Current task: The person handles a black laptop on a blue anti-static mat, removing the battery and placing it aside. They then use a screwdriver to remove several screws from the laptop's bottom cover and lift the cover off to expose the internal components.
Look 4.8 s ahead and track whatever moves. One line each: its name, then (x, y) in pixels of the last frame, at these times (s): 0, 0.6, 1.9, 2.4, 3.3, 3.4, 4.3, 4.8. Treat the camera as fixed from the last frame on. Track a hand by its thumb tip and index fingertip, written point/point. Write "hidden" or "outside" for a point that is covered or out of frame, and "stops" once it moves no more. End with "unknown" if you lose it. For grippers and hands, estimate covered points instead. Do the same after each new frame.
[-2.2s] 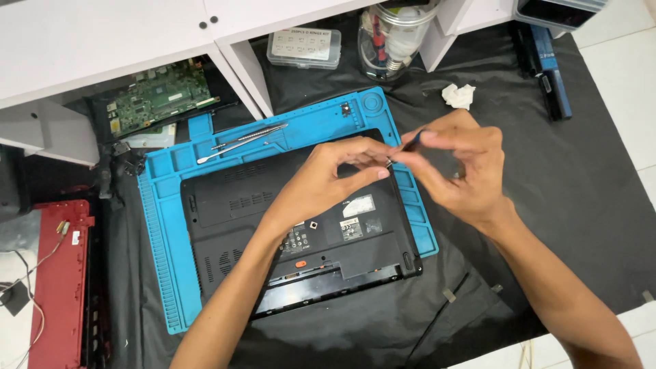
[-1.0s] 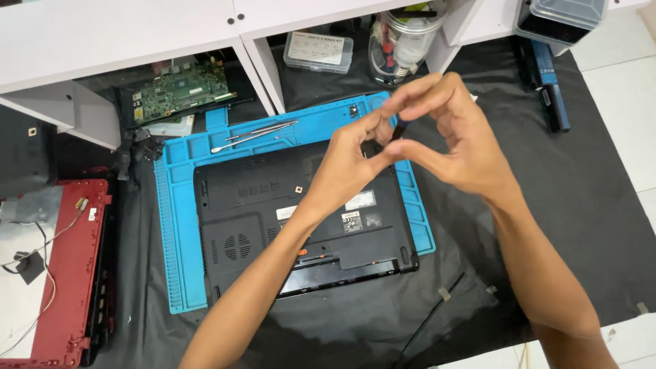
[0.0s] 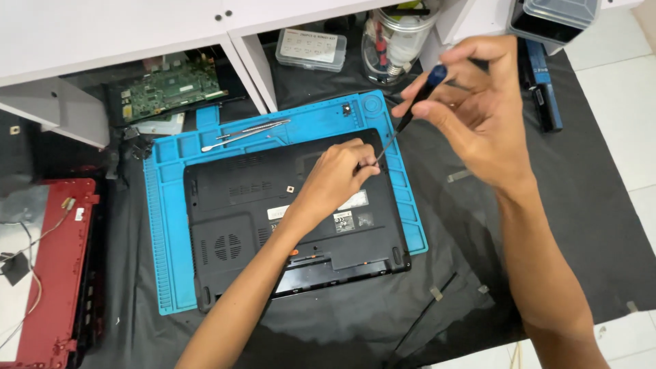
black and blue screwdriver: (407, 117) (479, 119) (485, 117) (485, 117) (485, 117) (485, 117) (484, 119) (501, 140)
left hand: (378, 173)/(369, 167) (393, 111)/(389, 112) (386, 110)/(387, 112) (391, 119)/(385, 111) (380, 113)/(384, 105) (379, 111)/(385, 102) (387, 114)/(387, 107) (375, 87)/(378, 82)
right hand: (419, 108)/(452, 69) (513, 108)/(522, 98) (524, 105)/(530, 97) (523, 107)/(531, 98) (524, 107)/(530, 99) (524, 107)/(530, 99) (523, 108)/(529, 100) (516, 103)/(510, 91)

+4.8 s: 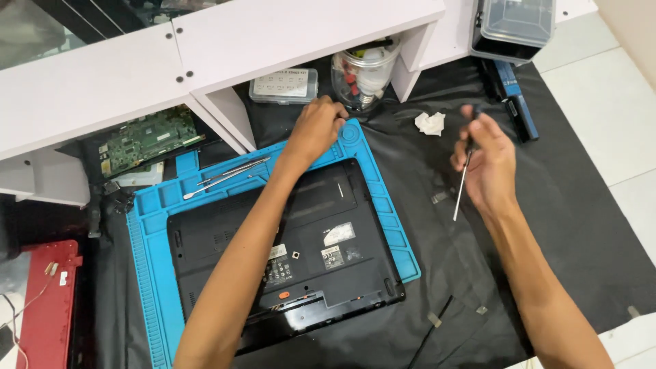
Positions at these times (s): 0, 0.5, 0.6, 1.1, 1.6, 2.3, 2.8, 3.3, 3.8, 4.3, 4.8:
black and blue screwdriver: (467, 161) (439, 163) (438, 162) (419, 149) (434, 157) (423, 143) (421, 135) (397, 137) (377, 161) (378, 159) (373, 134)
left hand: (342, 120)/(345, 115) (343, 123)/(349, 114) (342, 124)/(349, 112) (345, 119)/(350, 111) (336, 117)/(336, 115) (331, 118)/(330, 97) (331, 115)/(331, 91) (314, 142)/(317, 126) (285, 225)/(285, 202) (244, 240)/(243, 218) (237, 246)/(234, 224)
right hand: (476, 125)/(469, 113) (400, 152)/(412, 151) (399, 150)/(412, 147) (396, 155)/(414, 157) (398, 145)/(412, 150) (386, 133)/(376, 108) (383, 124)/(378, 100) (377, 137)/(374, 123) (353, 170)/(345, 155) (348, 165)/(349, 154) (352, 133)/(353, 127)

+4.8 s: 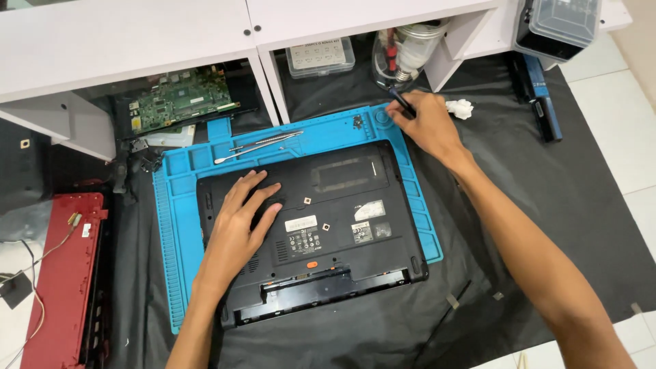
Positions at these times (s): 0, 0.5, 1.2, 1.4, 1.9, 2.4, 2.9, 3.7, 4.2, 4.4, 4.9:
black and blue screwdriver: (414, 115) (420, 108) (242, 159) (214, 179) (207, 186) (184, 198) (187, 186) (181, 203) (227, 183) (251, 173) (430, 172)
left hand: (278, 208)/(277, 187) (275, 211)/(276, 187) (225, 225)/(222, 204) (229, 227)/(228, 205) (224, 228)/(225, 206) (214, 213)/(217, 186) (228, 207)/(211, 182) (232, 206)/(215, 195) (248, 226)/(235, 208) (248, 218)/(241, 213) (311, 191)/(299, 192)
right hand: (393, 112)/(394, 107) (397, 104)/(397, 99) (267, 158)/(285, 114) (240, 176)/(239, 144) (233, 184)/(226, 154) (198, 198)/(201, 180) (203, 192)/(210, 171) (195, 214)/(185, 185) (245, 178)/(255, 145) (271, 163)/(295, 131) (419, 137)/(421, 122)

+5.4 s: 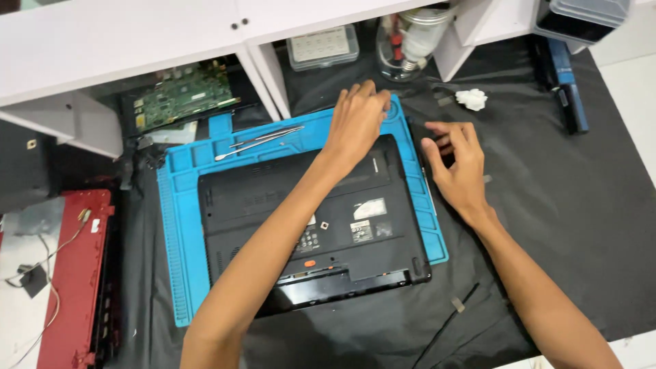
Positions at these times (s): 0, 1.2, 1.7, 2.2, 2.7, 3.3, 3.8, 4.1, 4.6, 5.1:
long laptop access cover: (299, 186) (299, 186) (299, 186) (299, 186) (299, 186) (299, 186) (299, 186) (302, 176) (304, 175) (300, 153)
flat metal pry tool: (258, 142) (258, 142) (253, 138) (331, 132) (359, 174) (320, 249) (316, 247) (330, 238) (299, 182) (275, 138)
left hand: (383, 115)/(384, 109) (264, 211)/(257, 180) (261, 208)/(250, 180) (261, 209)/(251, 181) (269, 207)/(263, 180) (283, 210)/(284, 187) (294, 207)/(285, 167) (297, 204)/(287, 167) (299, 201)/(284, 168) (281, 172)/(274, 160)
right hand: (426, 140)/(430, 125) (281, 174)/(279, 165) (246, 143)/(247, 138) (311, 136)/(300, 115) (333, 194)/(323, 187) (311, 263)/(306, 243) (312, 286)/(304, 244) (323, 249)/(309, 239) (264, 143)/(255, 134) (315, 186)/(301, 150)

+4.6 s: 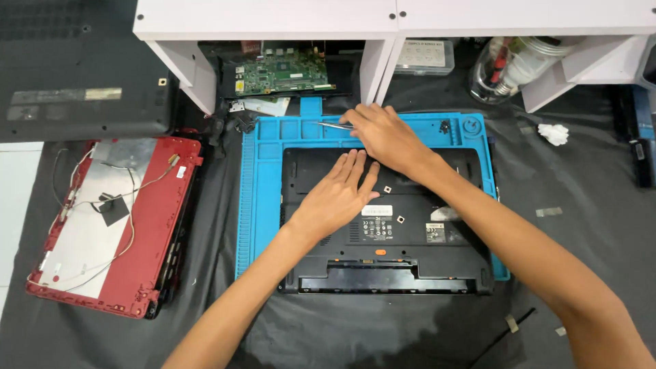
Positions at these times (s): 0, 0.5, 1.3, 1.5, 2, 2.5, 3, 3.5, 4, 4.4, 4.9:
black laptop: (382, 219) (382, 219) (382, 219) (382, 219) (382, 219) (382, 219) (386, 224) (384, 224) (388, 222) (386, 221) (409, 208)
long laptop access cover: (381, 172) (389, 150) (602, 180) (619, 190) (607, 190) stops
flat metal pry tool: (381, 174) (359, 130) stops
crumpled white tissue: (554, 133) (554, 133) (554, 133) (554, 133) (570, 109) (558, 103) stops
left hand: (377, 196)/(370, 161) (372, 164)/(367, 152) (498, 214)/(511, 163) (484, 226)/(494, 180) (480, 224)/(483, 183) (442, 214)/(441, 182) (305, 195)/(281, 170) (301, 194)/(282, 168) (304, 194)/(281, 173) (301, 183)/(274, 165) (250, 180)/(244, 149)
right hand: (353, 134)/(346, 124) (409, 182)/(405, 146) (575, 211)/(616, 180) (593, 202)/(640, 186) (567, 117)/(575, 107) (533, 162)/(542, 141) (473, 216)/(488, 191) (467, 206)/(491, 193) (463, 196)/(495, 196) (469, 194)/(494, 196) (571, 201)/(582, 167)

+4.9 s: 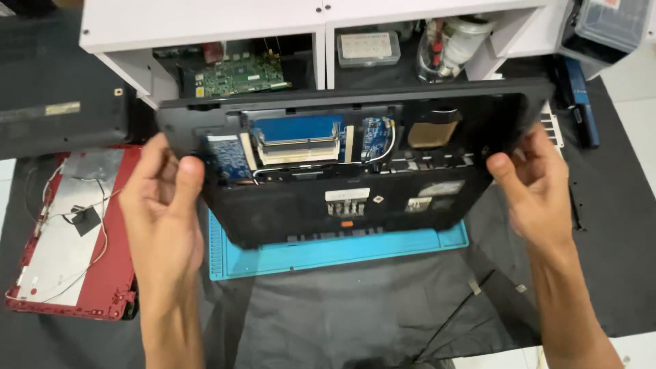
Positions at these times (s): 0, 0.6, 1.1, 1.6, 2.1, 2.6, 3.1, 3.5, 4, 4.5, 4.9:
black laptop: (351, 174) (336, 152) (336, 146) (335, 185) (341, 200) stops
black and blue screwdriver: hidden hidden hidden hidden hidden hidden hidden (360, 82) (244, 109) (241, 114) (223, 119)
left hand: (201, 161)/(196, 135) (204, 165)/(190, 137) (204, 153)/(194, 128) (221, 157)/(213, 142) (252, 163)/(249, 163) (262, 168)/(248, 167) (242, 154)/(238, 145) (230, 155)/(235, 145) (232, 157)/(235, 142) (240, 157)/(245, 144) (241, 160)/(247, 148)
right hand: (488, 154)/(497, 125) (449, 161)/(466, 128) (449, 154)/(464, 118) (444, 153)/(456, 126) (425, 158)/(430, 148) (416, 155)/(432, 149) (447, 138)/(452, 119) (352, 83)/(362, 65) (246, 108)/(251, 78) (238, 118)/(243, 86) (213, 115)/(219, 95)

